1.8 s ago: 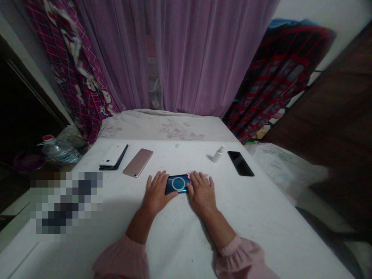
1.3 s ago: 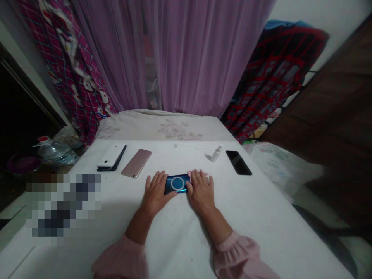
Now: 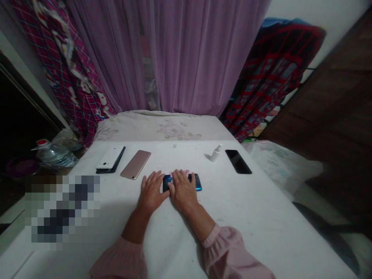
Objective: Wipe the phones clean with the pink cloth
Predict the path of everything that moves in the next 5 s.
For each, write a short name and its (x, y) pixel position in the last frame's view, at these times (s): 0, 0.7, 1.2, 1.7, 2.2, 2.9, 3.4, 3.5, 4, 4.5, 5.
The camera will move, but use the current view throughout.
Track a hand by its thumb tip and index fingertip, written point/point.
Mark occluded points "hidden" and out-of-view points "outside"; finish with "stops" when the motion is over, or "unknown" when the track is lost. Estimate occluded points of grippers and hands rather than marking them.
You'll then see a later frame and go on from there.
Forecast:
pink cloth: (179, 173) (186, 176) (186, 176) (195, 175) (187, 179) (194, 174) (197, 185) (201, 182) (186, 186) (179, 181) (174, 176)
small white spray bottle: (216, 153) (216, 153) (216, 153) (216, 153) (216, 153) (216, 153) (216, 153) (216, 153) (216, 153) (217, 153) (207, 161)
right hand: (170, 182)/(171, 172) (180, 186)/(181, 174) (179, 187)/(181, 174) (182, 185)/(185, 174) (180, 190)/(182, 177) (185, 185)/(188, 173) (201, 184)/(197, 182) (202, 182)/(200, 181) (191, 174)/(191, 177) (212, 154)/(224, 146) unknown

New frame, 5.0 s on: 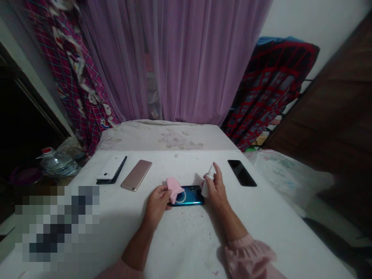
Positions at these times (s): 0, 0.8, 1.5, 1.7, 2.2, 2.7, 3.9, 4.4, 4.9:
pink cloth: (174, 188) (176, 186) (175, 186) (175, 186) (187, 193) (197, 187) (184, 196) (186, 197) (186, 194)
small white spray bottle: (209, 171) (189, 189) (217, 164) (215, 165) stops
left hand: (173, 190)/(170, 189) (176, 190)/(173, 186) (174, 191)/(171, 185) (175, 191)/(172, 185) (185, 199)/(183, 191) (177, 204)/(172, 184) (175, 202)/(173, 184) stops

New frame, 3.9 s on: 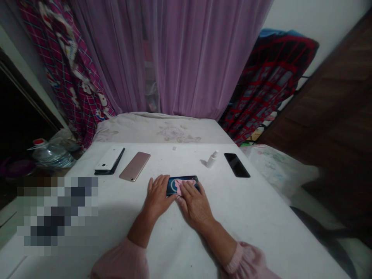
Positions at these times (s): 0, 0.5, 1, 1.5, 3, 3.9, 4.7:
pink cloth: (182, 186) (184, 187) (184, 184) (186, 182) (181, 179) (192, 186) (187, 185)
left hand: (173, 192)/(171, 176) (170, 192)/(169, 174) (170, 192)/(169, 175) (171, 193)/(169, 174) (173, 191)/(176, 180) stops
right hand: (180, 196)/(179, 184) (184, 198)/(182, 184) (183, 196)/(182, 182) (184, 191)/(183, 179) (183, 186)/(180, 177) (195, 197)/(189, 186) (189, 188)/(187, 186)

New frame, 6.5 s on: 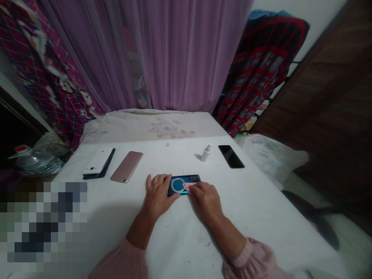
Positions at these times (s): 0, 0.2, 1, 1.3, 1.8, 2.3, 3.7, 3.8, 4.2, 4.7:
pink cloth: (189, 187) (197, 181) (185, 189) (197, 183) (197, 177) (191, 170) (183, 173) (176, 169) (206, 171) (191, 177)
left hand: (176, 191)/(172, 176) (176, 192)/(172, 177) (176, 191)/(172, 178) (176, 191)/(173, 176) (176, 191)/(173, 177) (176, 191)/(173, 177) (174, 198)/(176, 191) (179, 205)/(185, 199) (178, 190)/(175, 169) (172, 196)/(166, 180)
right hand: (193, 189)/(191, 188) (201, 186)/(198, 185) (189, 192)/(187, 192) (200, 184)/(197, 183) (198, 177)/(197, 179) (194, 170)/(192, 170) (187, 173)/(185, 174) (182, 167)/(179, 169) (209, 169)/(207, 170) (195, 177)/(192, 177)

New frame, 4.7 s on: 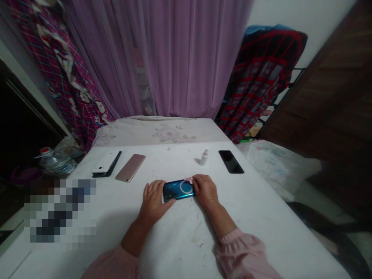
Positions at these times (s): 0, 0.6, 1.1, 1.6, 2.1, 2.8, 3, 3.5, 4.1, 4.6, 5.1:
pink cloth: (189, 180) (186, 178) (184, 179) (184, 179) (188, 182) (196, 183) (197, 187) (199, 191) (198, 188) (193, 191) (185, 192)
right hand: (194, 180)/(191, 179) (188, 180)/(185, 180) (187, 179)/(185, 180) (188, 179)/(186, 180) (191, 185)/(187, 182) (198, 188)/(193, 183) (201, 192)/(195, 187) (202, 195)/(196, 190) (201, 191)/(196, 188) (197, 191)/(193, 189) (190, 193)/(185, 191)

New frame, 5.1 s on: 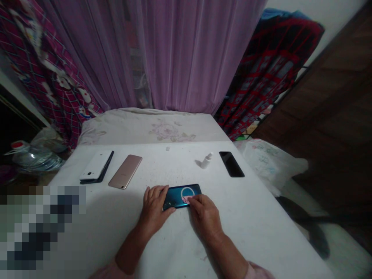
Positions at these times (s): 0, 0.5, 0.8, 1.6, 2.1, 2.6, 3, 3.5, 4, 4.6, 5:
pink cloth: (187, 199) (175, 200) (170, 191) (165, 205) (172, 214) (176, 211) (184, 202) (190, 196) (185, 185) (194, 187) (201, 188)
left hand: (169, 205)/(170, 187) (164, 206)/(166, 184) (162, 207)/(165, 183) (163, 208)/(165, 182) (159, 207)/(165, 183) (168, 208)/(168, 185) (174, 206)/(169, 183) (172, 204)/(170, 183) stops
right hand: (192, 200)/(186, 197) (180, 201)/(177, 199) (175, 192)/(172, 192) (168, 205)/(165, 203) (174, 214)/(173, 215) (180, 212)/(175, 209) (190, 206)/(184, 201) (196, 201)/(189, 194) (188, 186)/(185, 186) (190, 185)/(187, 184) (204, 193)/(199, 188)

